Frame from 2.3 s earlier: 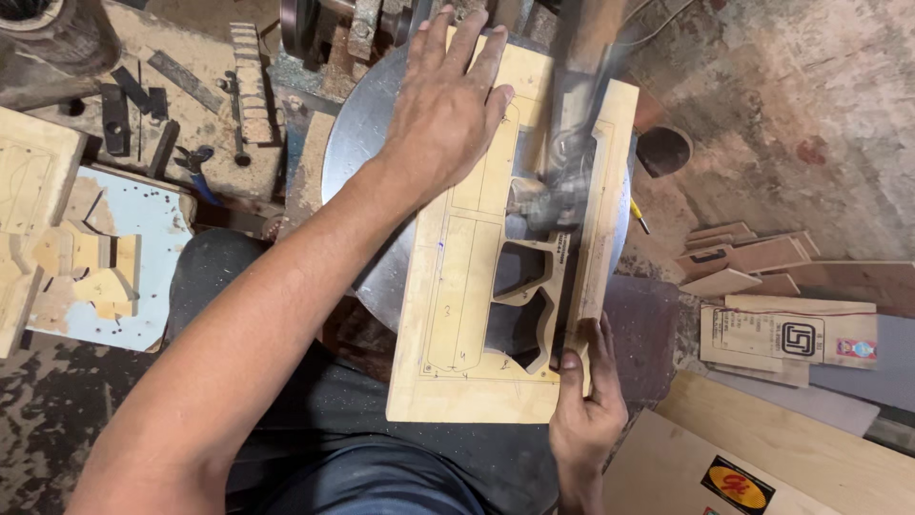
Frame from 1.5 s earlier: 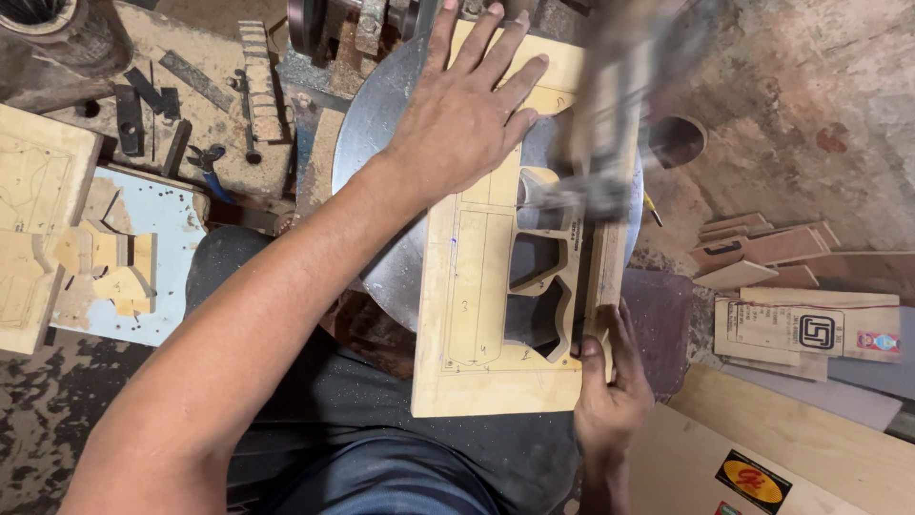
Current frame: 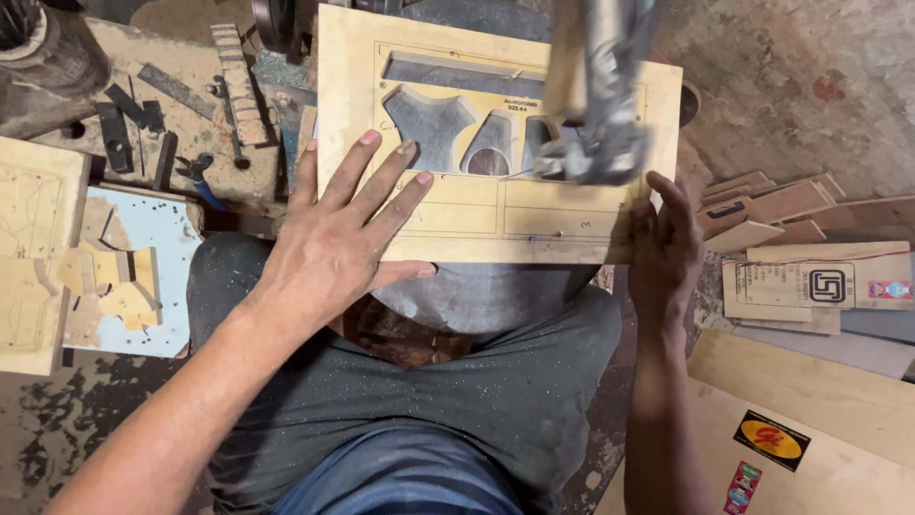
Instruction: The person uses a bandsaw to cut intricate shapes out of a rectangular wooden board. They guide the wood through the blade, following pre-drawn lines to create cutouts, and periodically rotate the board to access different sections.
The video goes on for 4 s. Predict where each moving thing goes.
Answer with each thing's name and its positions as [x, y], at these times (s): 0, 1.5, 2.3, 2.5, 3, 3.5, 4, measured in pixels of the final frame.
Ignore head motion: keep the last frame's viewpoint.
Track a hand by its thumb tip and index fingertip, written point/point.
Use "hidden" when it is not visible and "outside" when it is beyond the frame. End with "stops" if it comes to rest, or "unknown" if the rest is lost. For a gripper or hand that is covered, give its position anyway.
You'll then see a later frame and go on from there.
rectangular wooden board with cutouts: [495, 152] [502, 144] [503, 142] [507, 141] [507, 134] stops
left hand: [427, 284]/[425, 180] [427, 266]/[436, 179] [428, 265]/[437, 177] [430, 264]/[439, 175] [429, 256]/[438, 167] [430, 253]/[441, 165] [431, 250]/[440, 160]
right hand: [641, 210]/[653, 181] [646, 206]/[652, 178] [647, 205]/[653, 176] [650, 201]/[658, 171] [652, 198]/[658, 170] stops

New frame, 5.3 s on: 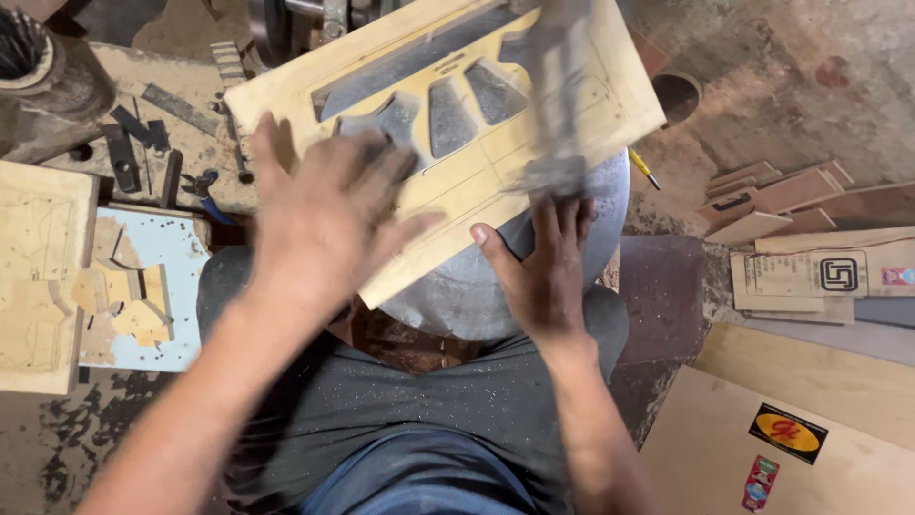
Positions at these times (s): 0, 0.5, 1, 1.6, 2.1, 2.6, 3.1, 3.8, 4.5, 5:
rectangular wooden board with cutouts: [455, 132] [426, 155] [409, 160] [415, 156] [414, 154] [409, 148] [409, 144] [408, 139] [411, 147] [409, 134]
left hand: [435, 217]/[402, 144] [333, 211]/[326, 183] [327, 246]/[337, 224] [331, 228]/[344, 212] [329, 228]/[342, 204] [326, 223]/[334, 190] [329, 217]/[341, 192] [325, 211]/[336, 186] [330, 214]/[336, 189] [325, 204]/[334, 175]
right hand: [476, 231]/[531, 176] [506, 226]/[520, 194] [509, 274]/[521, 227] [512, 266]/[522, 222] [512, 258]/[520, 215] [512, 253]/[518, 210] [510, 252]/[518, 209] [507, 243]/[515, 200] [506, 253]/[519, 205] [504, 235]/[512, 192]

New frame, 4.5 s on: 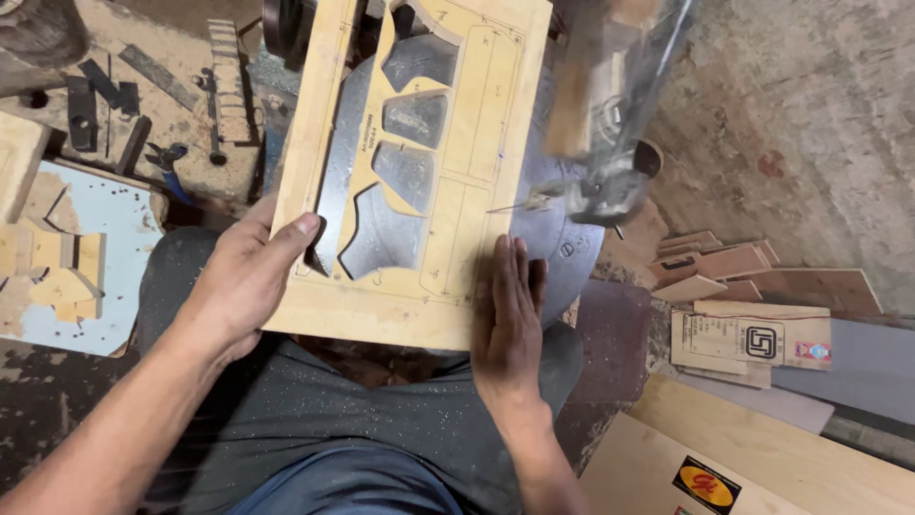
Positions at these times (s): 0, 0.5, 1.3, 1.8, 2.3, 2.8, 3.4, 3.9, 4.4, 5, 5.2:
rectangular wooden board with cutouts: [409, 163] [409, 151] [412, 143] [411, 137] [410, 131] [412, 122] [414, 113] [414, 108] [413, 102] [406, 99] [398, 106]
left hand: [314, 215]/[322, 190] [311, 204]/[322, 175] [315, 189]/[330, 165] [316, 185]/[327, 161] [316, 179]/[325, 148] [319, 176]/[329, 150] [318, 168]/[323, 137] [321, 162]/[323, 130] [316, 159]/[323, 129] [321, 163]/[293, 120] [365, 152]/[328, 69]
right hand: [485, 282]/[504, 238] [485, 264]/[499, 224] [487, 259]/[500, 219] [488, 253]/[500, 215] [489, 245]/[502, 204] [491, 241]/[503, 202] [490, 237]/[499, 211] [493, 232]/[504, 194] [497, 236]/[505, 195] [499, 223]/[498, 208] [498, 221]/[505, 195]

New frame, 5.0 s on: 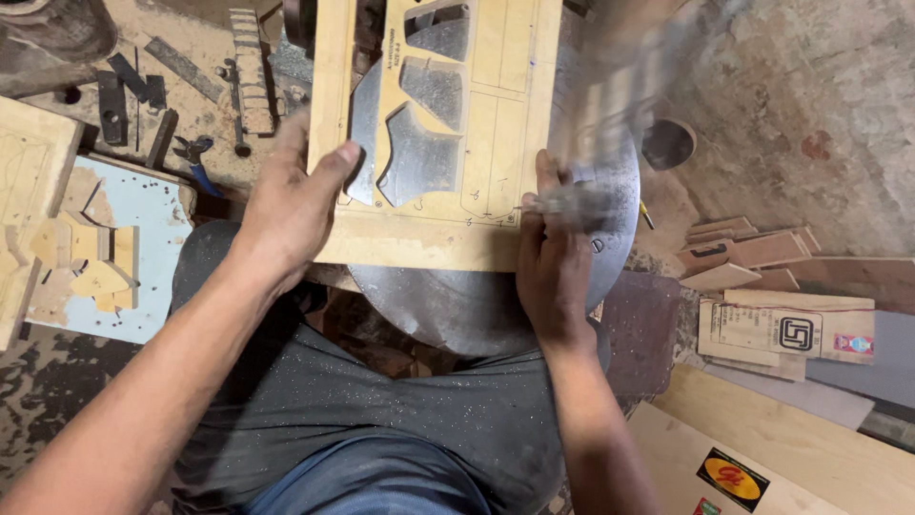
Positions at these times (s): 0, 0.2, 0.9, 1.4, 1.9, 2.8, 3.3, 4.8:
rectangular wooden board with cutouts: [437, 76] [430, 83] [353, 119] [309, 131] [312, 177] [314, 176] [310, 179] [363, 282]
left hand: [352, 143]/[324, 101] [397, 132]/[360, 44] [507, 181]/[516, 122] [503, 189]/[520, 117] [456, 241]/[503, 175] [456, 238]/[500, 166] [454, 236]/[494, 166] [495, 185]/[526, 155]
right hand: [532, 206]/[531, 189] [531, 204]/[538, 176] [532, 200]/[562, 171] [497, 273]/[542, 223] [520, 262]/[552, 217] [524, 252]/[543, 220] [507, 247]/[539, 209] [569, 300]/[567, 271]

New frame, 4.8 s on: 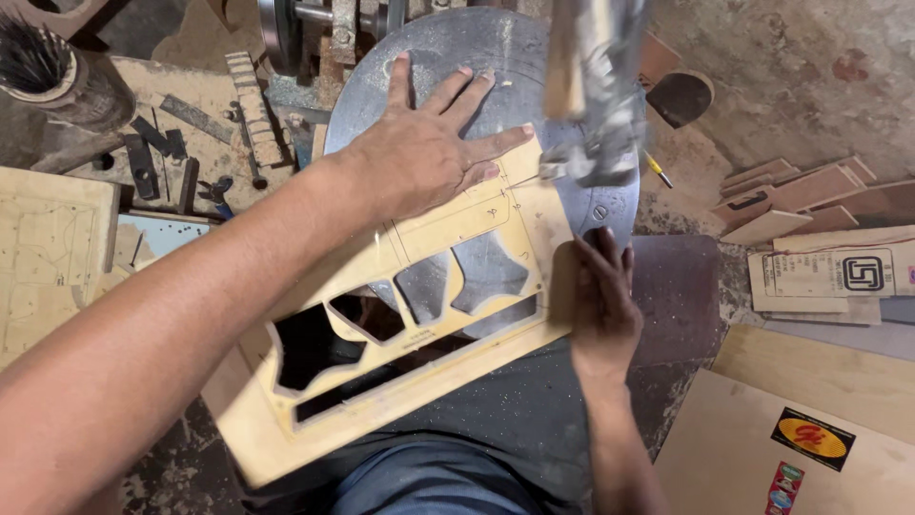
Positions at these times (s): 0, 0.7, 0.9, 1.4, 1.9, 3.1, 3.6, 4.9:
rectangular wooden board with cutouts: [386, 293] [467, 315] [489, 305] [523, 296] [546, 290] [543, 282] [541, 281] [541, 270]
left hand: [491, 177]/[518, 141] [499, 172]/[510, 117] [494, 166]/[496, 112] [491, 175]/[484, 120] [491, 181]/[474, 122] [484, 169]/[468, 111] [488, 165]/[472, 107] [487, 150]/[471, 93]
right hand: [589, 274]/[581, 246] [544, 392]/[524, 365] [520, 442]/[501, 418] [585, 418]/[620, 382] [622, 387]/[650, 351] [613, 377]/[646, 340] [610, 377]/[644, 340] [609, 371]/[643, 331]

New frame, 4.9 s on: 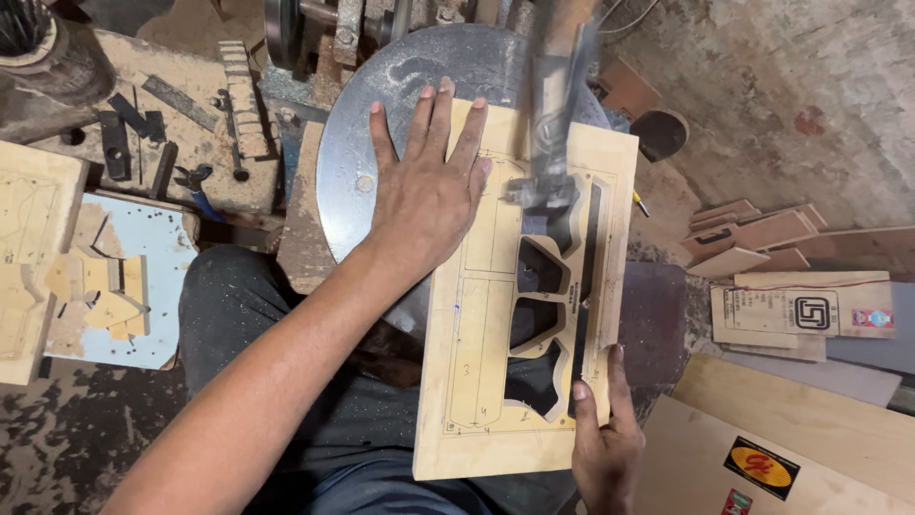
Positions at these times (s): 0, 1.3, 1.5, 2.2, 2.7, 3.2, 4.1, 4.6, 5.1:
rectangular wooden board with cutouts: [525, 283] [523, 271] [523, 269] [522, 265] [525, 259] [521, 257] [526, 251] [526, 248] [527, 242]
left hand: [486, 160]/[474, 102] [486, 147]/[474, 90] [485, 145]/[474, 87] [489, 135]/[480, 78] [488, 130]/[479, 71] [486, 128]/[478, 69] [489, 124]/[480, 64] [492, 120]/[482, 58] [490, 117]/[481, 56]
right hand: [580, 387]/[614, 351] [581, 376]/[616, 339] [581, 375]/[616, 336] [579, 374]/[615, 335] [583, 367]/[618, 329] [580, 367]/[615, 329] [585, 360]/[619, 321] [584, 360]/[620, 320] [588, 353]/[623, 315]

